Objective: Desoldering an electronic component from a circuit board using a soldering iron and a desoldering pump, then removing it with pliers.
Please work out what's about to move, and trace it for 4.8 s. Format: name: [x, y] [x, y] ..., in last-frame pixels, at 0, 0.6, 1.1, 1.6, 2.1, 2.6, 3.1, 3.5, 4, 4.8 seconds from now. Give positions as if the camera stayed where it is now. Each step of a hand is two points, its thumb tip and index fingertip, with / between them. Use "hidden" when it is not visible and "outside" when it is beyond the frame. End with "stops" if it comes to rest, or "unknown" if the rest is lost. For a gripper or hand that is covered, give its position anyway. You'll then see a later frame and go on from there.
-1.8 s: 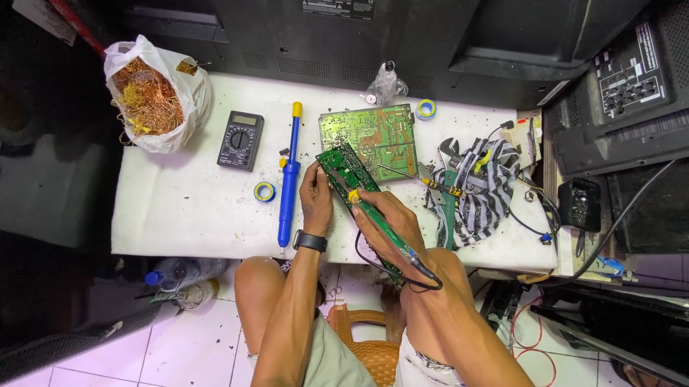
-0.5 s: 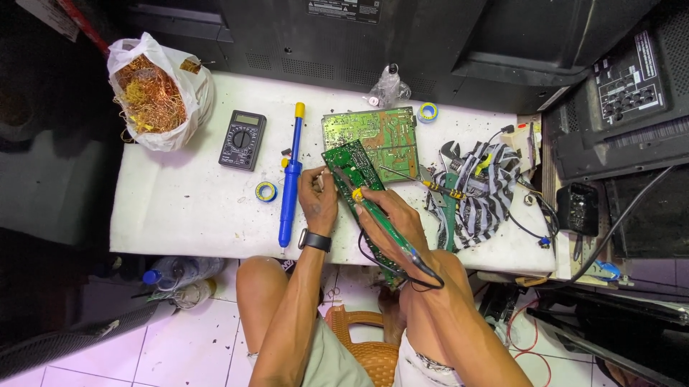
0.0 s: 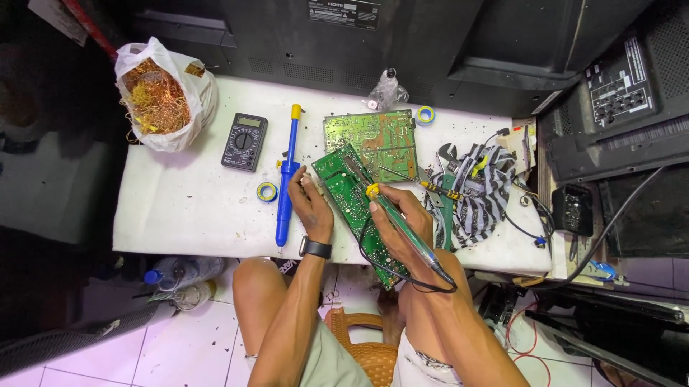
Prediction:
long green circuit board: [360, 215] [357, 220] [360, 227] [361, 223] [365, 220] [364, 214] [364, 212] [379, 201] [409, 221] [410, 228]
soldering iron with yellow collar: [389, 210] [388, 208] [395, 211] [398, 211] [400, 209] [374, 205] [378, 200] [391, 205] [435, 216] [428, 221]
small beige transformer component: hidden [304, 193] [303, 200] [310, 189] [312, 189] [322, 193] [326, 192] [329, 192] [361, 198] hidden
left hand: [303, 180]/[304, 168] [287, 185]/[302, 167] [292, 193]/[298, 174] [324, 189]/[308, 173] [323, 187]/[311, 163] [334, 196]/[319, 157] [338, 203]/[322, 154] [343, 199]/[327, 156] [383, 190]/[374, 173] [389, 181]/[384, 177]
right hand: [374, 205]/[380, 187] [374, 205]/[383, 188] [379, 206]/[387, 188] [384, 207]/[391, 189] [385, 205]/[393, 188] [348, 238]/[359, 192] [354, 231]/[366, 186] [381, 222]/[382, 193] [422, 233]/[428, 208] [420, 238]/[422, 218]

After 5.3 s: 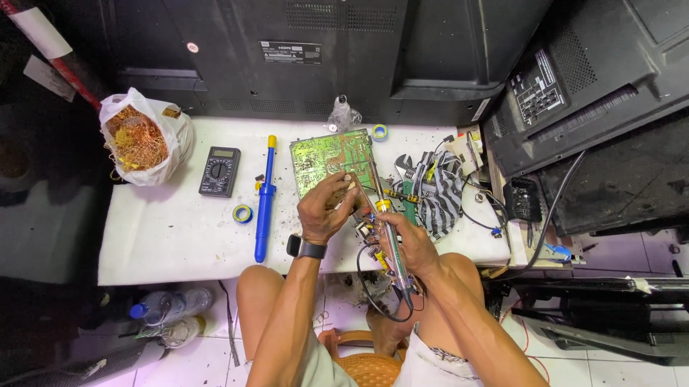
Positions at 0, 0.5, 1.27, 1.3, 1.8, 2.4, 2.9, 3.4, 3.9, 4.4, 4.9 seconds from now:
long green circuit board: [377, 234] [375, 234] [373, 241] [373, 241] [374, 243] [371, 239] [371, 237] [390, 199] [350, 169] [230, 171] [224, 200]
soldering iron with yellow collar: [389, 224] [386, 221] [380, 222] [380, 222] [380, 222] [380, 222] [382, 220] [428, 202] [477, 205] [490, 206] [420, 195]
left hand: [356, 189]/[348, 188] [353, 193]/[348, 189] [344, 187]/[345, 173] [344, 186]/[345, 173] [343, 182]/[344, 172] [336, 176]/[342, 174] [341, 180]/[338, 175] [368, 209]/[364, 191] [343, 196]/[337, 198] [223, 188]/[209, 185] [241, 216]/[225, 209]
right hand: [380, 236]/[379, 218] [381, 233]/[379, 216] [376, 234]/[371, 216] [376, 234]/[371, 216] [373, 233]/[370, 215] [377, 239]/[373, 219] [379, 234]/[376, 216] [414, 204]/[427, 191] [453, 208]/[479, 194] [485, 226]/[493, 192] [409, 214]/[407, 194]

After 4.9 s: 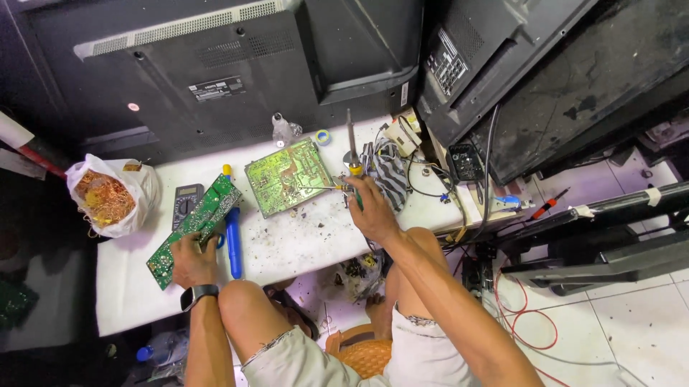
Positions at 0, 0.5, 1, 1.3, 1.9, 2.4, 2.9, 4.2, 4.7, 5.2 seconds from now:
soldering iron with yellow collar: [356, 180] [324, 219] [313, 234] [312, 231] [316, 230] [387, 158] [545, 273] [515, 203] [512, 200] [495, 200]
small beige transformer component: hidden [273, 242] [281, 251] [286, 256] [288, 261] [354, 256] [449, 249] [419, 265] [352, 253] [317, 254]
left hand: [215, 241]/[198, 237] [293, 236]/[284, 221] [289, 239]/[291, 235] [292, 245]/[290, 241] [296, 250]/[292, 246] [297, 236]/[297, 232] [462, 242]/[467, 232] [423, 267]/[422, 240] [353, 251]/[354, 233] [311, 247]/[315, 226]
right hand: [352, 199]/[344, 181] [319, 236]/[317, 207] [316, 249]/[313, 221] [315, 246]/[310, 223] [311, 252]/[312, 233] [392, 179]/[382, 165] [529, 294]/[533, 265] [510, 212]/[511, 196] [510, 212]/[520, 195] [317, 284]/[325, 248]

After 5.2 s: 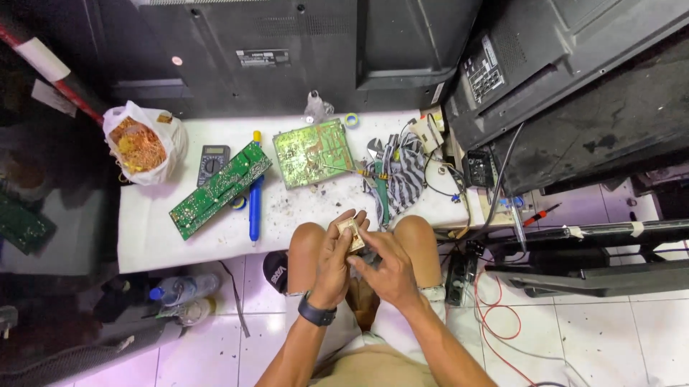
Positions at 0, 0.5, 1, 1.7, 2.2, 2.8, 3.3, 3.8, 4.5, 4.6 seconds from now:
small beige transformer component: [351, 234] [362, 244] [356, 243] [360, 244] [368, 253] [365, 255] [363, 255] [359, 249] [365, 261] [363, 260]
left hand: [348, 228]/[351, 209] [350, 250]/[352, 220] [348, 254]/[345, 223] [356, 253]/[352, 227] [362, 261]/[360, 248] [368, 271]/[361, 237] [369, 269]/[361, 242] [351, 256]/[359, 235] [352, 254]/[381, 265] [350, 254]/[379, 257]
right hand: [347, 259]/[359, 231] [370, 262]/[375, 234] [368, 260]/[372, 232] [371, 261]/[375, 243] [378, 263]/[384, 253] [377, 268]/[383, 263] [375, 264]/[379, 247] [367, 268]/[373, 245] [355, 286]/[374, 236] [355, 286]/[375, 236]

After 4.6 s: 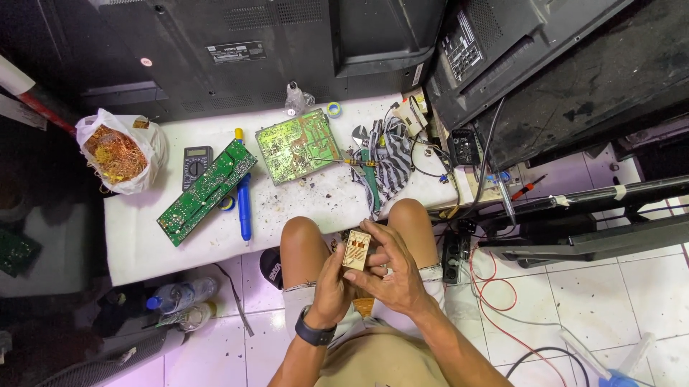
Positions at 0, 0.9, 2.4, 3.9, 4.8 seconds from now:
small beige transformer component: [356, 249] [360, 254] [360, 248] [361, 244] [371, 253]
left hand: [343, 245]/[372, 245] [347, 252]/[373, 248] [354, 258]/[346, 242] [359, 259]/[346, 243] [365, 259]/[357, 245]
right hand: [351, 276]/[366, 224] [354, 276]/[367, 227] [374, 260]/[367, 248] [379, 250]/[366, 240] [388, 257]/[378, 272]

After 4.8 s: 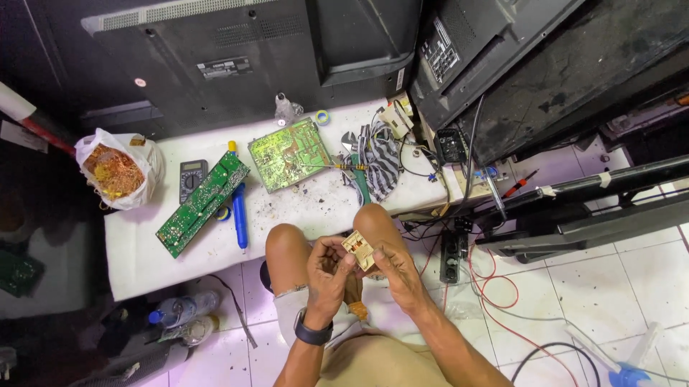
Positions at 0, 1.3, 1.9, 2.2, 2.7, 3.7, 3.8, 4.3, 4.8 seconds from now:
small beige transformer component: [360, 250] [326, 249] [329, 246] [330, 247] [334, 248] [333, 245] [333, 245] stops
left hand: [353, 256]/[346, 244] [320, 249]/[309, 224] [323, 247]/[327, 236] [324, 249]/[328, 237] [329, 248]/[332, 237] [328, 246]/[332, 233] [328, 245]/[332, 234] [339, 248]/[335, 234] [339, 249]/[337, 236]
right hand: [375, 252]/[368, 268] [340, 256]/[336, 261] [342, 254]/[336, 256] [343, 254]/[340, 259] [346, 255]/[341, 257] stops

